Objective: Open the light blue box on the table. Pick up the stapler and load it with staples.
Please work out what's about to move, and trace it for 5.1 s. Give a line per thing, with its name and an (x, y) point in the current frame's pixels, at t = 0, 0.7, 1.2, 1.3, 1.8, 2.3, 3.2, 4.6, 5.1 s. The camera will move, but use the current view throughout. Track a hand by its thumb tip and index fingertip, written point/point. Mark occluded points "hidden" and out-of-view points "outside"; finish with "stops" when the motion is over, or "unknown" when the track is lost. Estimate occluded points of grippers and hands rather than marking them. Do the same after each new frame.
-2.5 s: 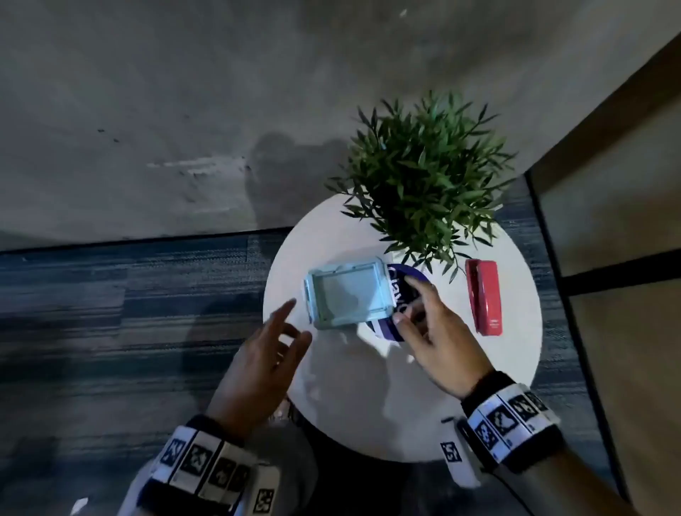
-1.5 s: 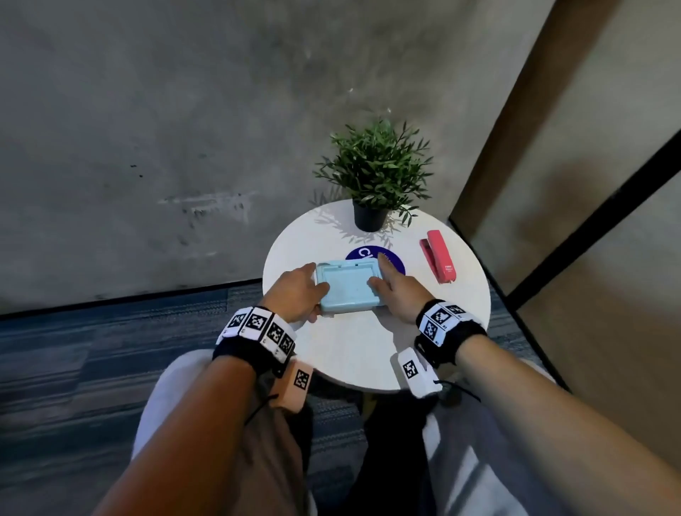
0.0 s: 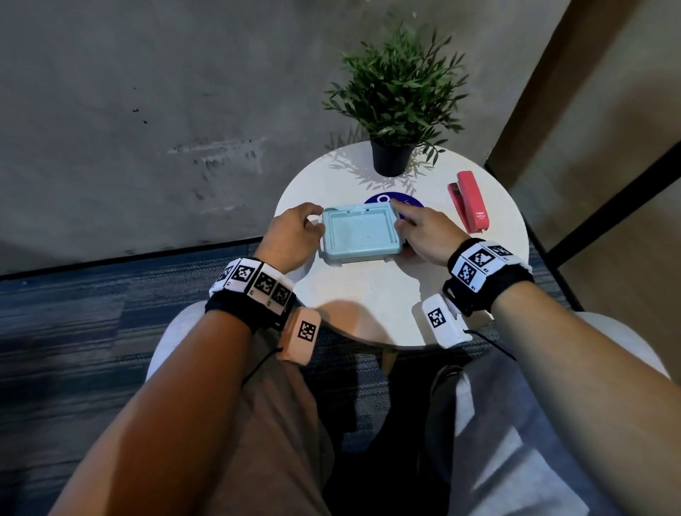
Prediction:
light blue box lid: (361, 231) (362, 229) (362, 229) (362, 229) (361, 230) (364, 229) (352, 173) (339, 188) (339, 188)
clear plastic box of staples: (363, 259) (373, 256) (372, 257) (373, 258) (368, 258) (367, 259) (387, 232) stops
left hand: (319, 222)/(324, 211) (354, 257)/(333, 206) (351, 255)/(332, 205) (351, 255)/(334, 205) (344, 261)/(330, 202) (349, 258)/(337, 203) (317, 187)/(312, 163) (372, 247)/(374, 246) (370, 223)/(377, 223)
right hand: (399, 220)/(391, 201) (399, 219)/(387, 200) (406, 222)/(386, 202) (407, 224)/(386, 203) (393, 258)/(390, 218) (374, 261)/(391, 197) (366, 204)/(397, 141) (434, 203)/(441, 188) (453, 213)/(477, 204)

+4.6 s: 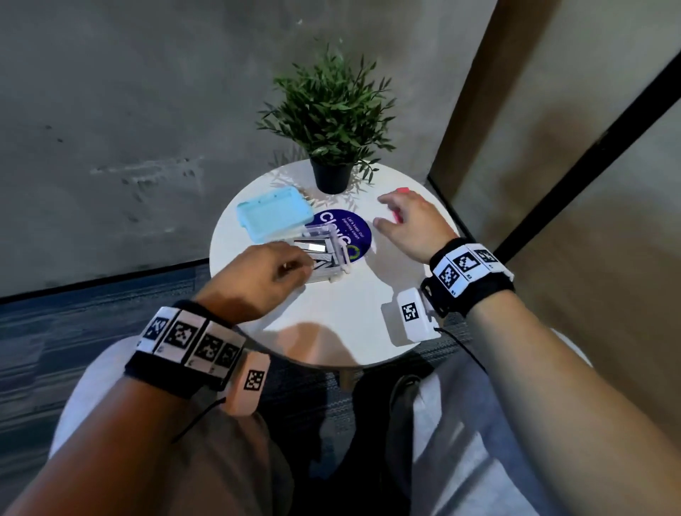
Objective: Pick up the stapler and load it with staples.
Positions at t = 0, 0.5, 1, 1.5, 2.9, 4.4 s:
pink-red stapler: (400, 203) (402, 209) (398, 210) (325, 250) (325, 208) (387, 226)
left hand: (310, 268)/(314, 267) (306, 244)/(315, 244) (316, 229)/(324, 226) (329, 219)/(328, 203) (263, 201)/(268, 181) (299, 254)/(300, 245)
right hand: (372, 220)/(378, 205) (393, 228)/(415, 218) (397, 223)/(401, 220) (330, 243)/(334, 238) (385, 218)/(389, 207) (377, 232)/(375, 209)

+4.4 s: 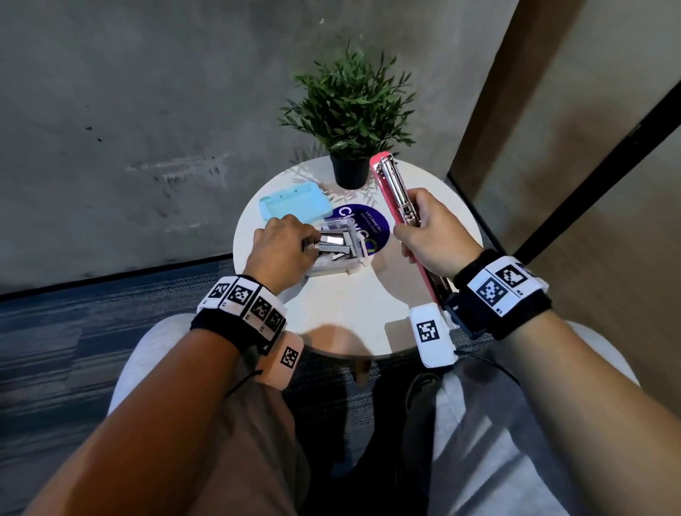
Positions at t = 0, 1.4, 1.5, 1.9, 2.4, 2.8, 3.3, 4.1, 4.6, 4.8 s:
pink-red stapler: (404, 213) (397, 213) (397, 212) (395, 213) (395, 213) (394, 214) (379, 231) (369, 246) stops
strip of staples: hidden hidden hidden hidden hidden (326, 229) (326, 221) (340, 233) stops
left hand: (318, 246)/(319, 238) (308, 238)/(316, 231) (307, 237)/(314, 231) (322, 247)/(315, 247) (335, 246)/(332, 251) (329, 231)/(328, 230) (332, 221)/(336, 207) (342, 236)/(349, 226) stops
right hand: (395, 224)/(393, 202) (388, 230)/(388, 203) (387, 230)/(388, 203) (386, 230)/(387, 202) (388, 231)/(386, 206) (387, 232)/(386, 207) (400, 252)/(375, 224) (387, 260)/(359, 238) stops

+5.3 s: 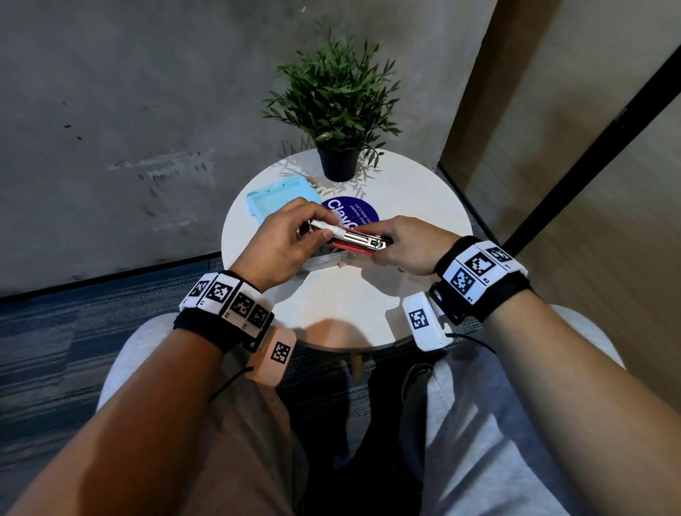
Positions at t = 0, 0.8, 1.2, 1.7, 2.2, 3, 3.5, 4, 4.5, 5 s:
pink-red stapler: (356, 240) (351, 242) (349, 243) (352, 238) (366, 231) (362, 214) (357, 211) (347, 218) (384, 210) (416, 200)
strip of staples: (328, 228) (334, 239) (337, 243) (336, 236) hidden hidden hidden hidden hidden hidden
left hand: (329, 230)/(337, 221) (333, 235)/(339, 216) (337, 242)/(346, 227) (326, 230)/(345, 221) (318, 223)/(337, 222) (342, 228)/(337, 215) (345, 228)/(348, 216) (331, 203)/(326, 182) (341, 224)/(344, 193) (332, 226)/(340, 216)
right hand: (375, 254)/(348, 235) (367, 260)/(337, 238) (357, 261)/(331, 236) (357, 257)/(347, 238) (395, 214)/(430, 205) (373, 182)/(378, 138) (361, 207)/(362, 188) (352, 197)/(335, 228) (384, 164)/(358, 211) (406, 160)/(397, 201)

